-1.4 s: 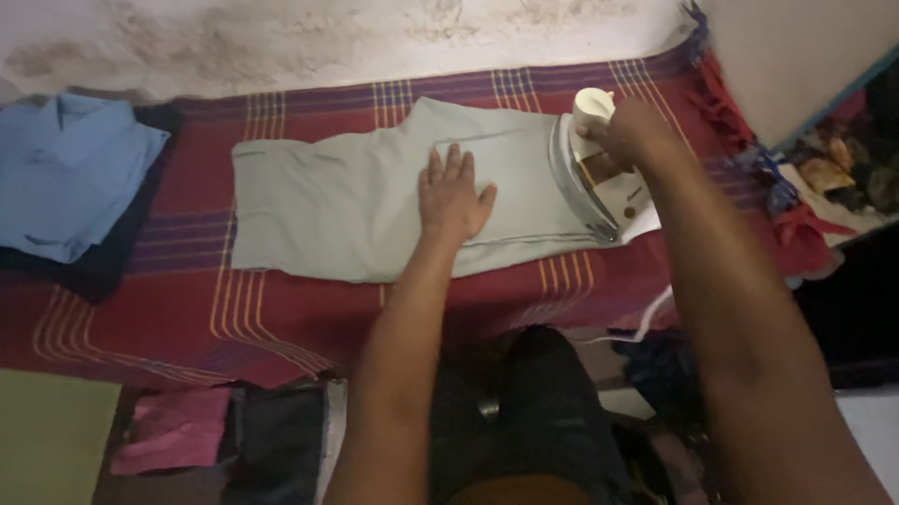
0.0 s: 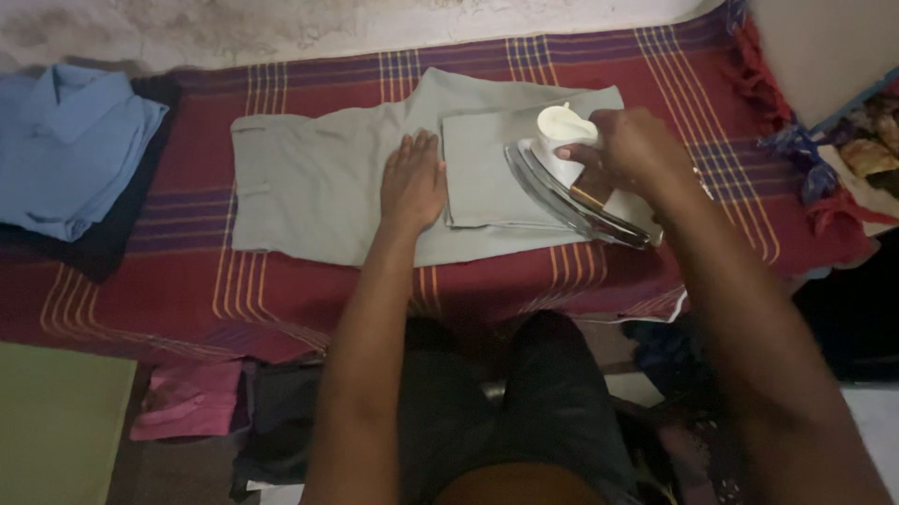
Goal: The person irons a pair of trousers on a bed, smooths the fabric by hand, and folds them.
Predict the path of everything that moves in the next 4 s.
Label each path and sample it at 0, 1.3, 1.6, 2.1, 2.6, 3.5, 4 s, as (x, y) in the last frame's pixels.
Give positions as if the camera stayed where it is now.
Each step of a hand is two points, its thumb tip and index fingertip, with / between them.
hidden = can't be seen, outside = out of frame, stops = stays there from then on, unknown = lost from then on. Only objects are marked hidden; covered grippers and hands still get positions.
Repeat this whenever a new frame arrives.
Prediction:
white and chrome clothes iron: (590, 185) (537, 178) (525, 171) (516, 158) (498, 148) (512, 211) (510, 224)
left hand: (442, 165)/(430, 136) (415, 184)/(395, 152) (414, 185)/(393, 154) (415, 187)/(394, 153) (418, 184)/(394, 153) (396, 168)/(392, 148) (327, 147)/(347, 132)
right hand: (556, 165)/(589, 139) (496, 153)/(532, 132) (489, 140)/(522, 113) (485, 125)/(523, 103) (467, 107)/(496, 96) (473, 179)/(497, 177) (489, 222)/(491, 199)

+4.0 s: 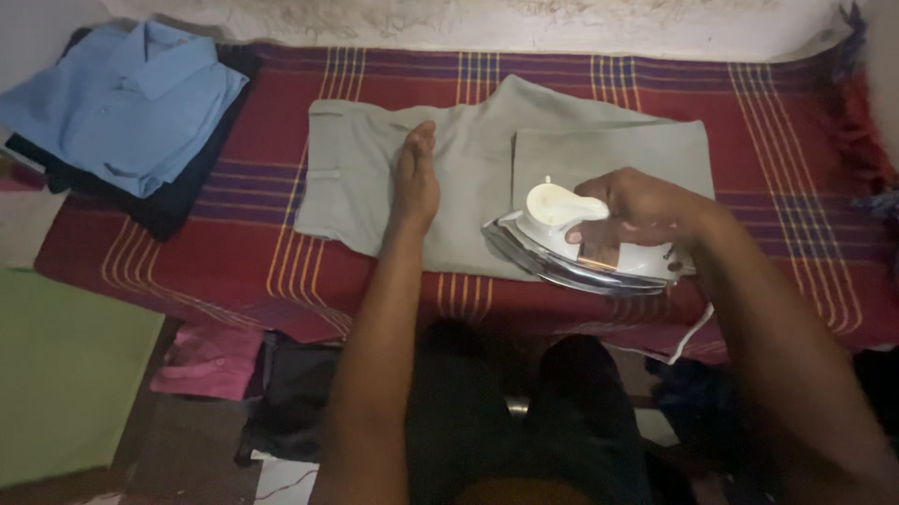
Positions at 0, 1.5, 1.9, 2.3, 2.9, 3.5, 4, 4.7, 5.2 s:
white and chrome clothes iron: (590, 243) (618, 186) (637, 178) (656, 174) (726, 231) (694, 171) (722, 239) (694, 256) (667, 258)
left hand: (412, 137)/(428, 124) (462, 160)/(453, 148) (547, 135)/(531, 103) (579, 170)/(556, 130) (575, 174)/(553, 135) (565, 172)/(548, 135) (561, 171)/(546, 137) (550, 173)/(539, 138) (527, 174)/(519, 138)
right hand: (570, 238)/(571, 214) (606, 137)/(644, 126) (631, 126)/(666, 122) (652, 127)/(680, 117) (728, 184)/(772, 183) (693, 129)/(731, 116) (712, 217)/(715, 195) (679, 243)/(692, 208) (645, 257)/(657, 224)

